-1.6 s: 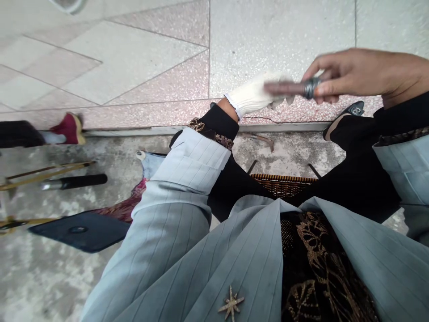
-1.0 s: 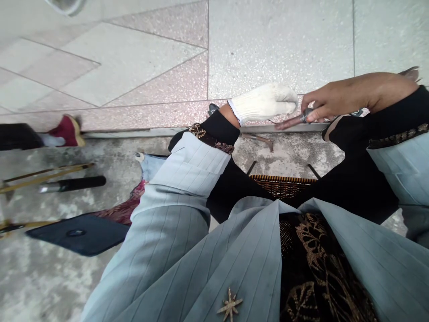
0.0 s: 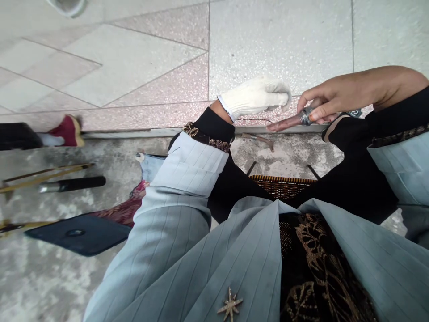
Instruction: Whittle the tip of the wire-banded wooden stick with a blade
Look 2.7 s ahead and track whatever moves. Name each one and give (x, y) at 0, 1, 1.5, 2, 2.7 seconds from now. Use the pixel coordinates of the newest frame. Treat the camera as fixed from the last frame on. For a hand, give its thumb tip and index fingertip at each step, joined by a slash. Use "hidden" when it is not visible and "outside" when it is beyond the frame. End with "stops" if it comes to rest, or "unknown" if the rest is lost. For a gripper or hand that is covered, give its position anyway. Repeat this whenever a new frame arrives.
wire-banded wooden stick: (309, 78) (307, 108) (312, 71) (311, 75) (308, 114)
left hand: (289, 101)/(286, 107) (291, 89)/(285, 97) (298, 110)/(295, 119) (299, 84)/(295, 97) (294, 99)/(288, 106)

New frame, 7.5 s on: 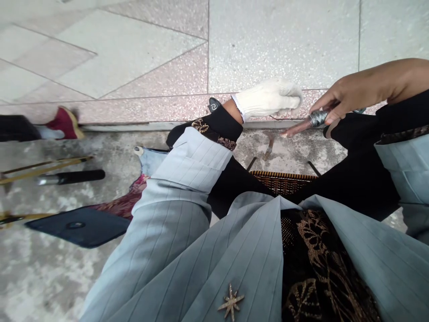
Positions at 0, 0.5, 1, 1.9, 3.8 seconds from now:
wire-banded wooden stick: (318, 118) (349, 16) (322, 113) (320, 103) hidden
right hand: (320, 120)/(310, 118) (338, 40)/(330, 41) (325, 115)/(315, 112) (319, 111)/(313, 109) unknown

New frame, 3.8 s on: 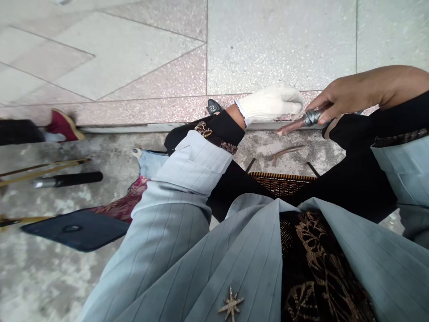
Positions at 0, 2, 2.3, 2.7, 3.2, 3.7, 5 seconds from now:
wire-banded wooden stick: hidden hidden (303, 62) (307, 65) (299, 61) (305, 66) (298, 86)
left hand: (300, 108)/(300, 115) (281, 88)/(279, 95) (301, 79)/(291, 88) (295, 96)/(284, 104) (286, 73)/(282, 85) (282, 100)/(282, 109) (289, 79)/(284, 93)

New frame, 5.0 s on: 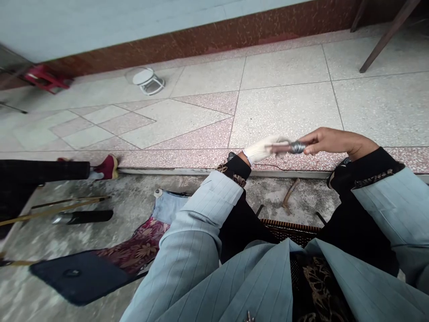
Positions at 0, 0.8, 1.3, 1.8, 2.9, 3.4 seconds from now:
wire-banded wooden stick: (298, 148) (296, 138) (295, 134) (300, 154) (304, 121) (302, 155)
left hand: (292, 143)/(290, 151) (290, 158)/(290, 161) (289, 157)/(286, 163) (287, 154)/(286, 156) (290, 149)/(288, 156) (291, 163)/(288, 167)

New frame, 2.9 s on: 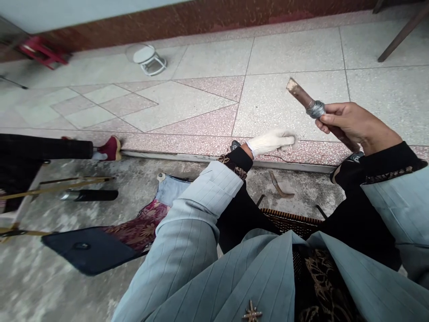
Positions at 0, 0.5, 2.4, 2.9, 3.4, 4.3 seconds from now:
wire-banded wooden stick: (317, 110) (309, 147) (309, 158) (311, 122) (311, 148) (310, 152)
left hand: (298, 140)/(295, 148) (297, 155)/(294, 159) (296, 157)/(294, 158) (302, 146)/(300, 152) stops
right hand: (312, 122)/(315, 126) (312, 152)/(311, 154) (310, 159)/(309, 159) (309, 130)/(309, 131) (314, 157)/(310, 156) (314, 158)/(308, 156)

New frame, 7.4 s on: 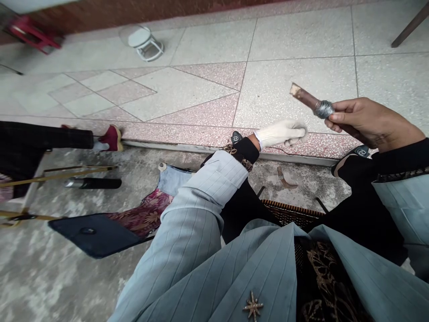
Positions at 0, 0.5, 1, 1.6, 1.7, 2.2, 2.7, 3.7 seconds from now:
wire-banded wooden stick: (324, 110) (327, 108) (330, 105) (318, 137) (318, 141) (330, 102) hidden (328, 117)
left hand: (309, 132)/(305, 140) (304, 153)/(300, 158) (319, 131)/(308, 143) (305, 137)/(302, 142) (305, 135)/(302, 140) (313, 136)/(308, 144) (306, 142)/(303, 147) (309, 130)/(304, 138)

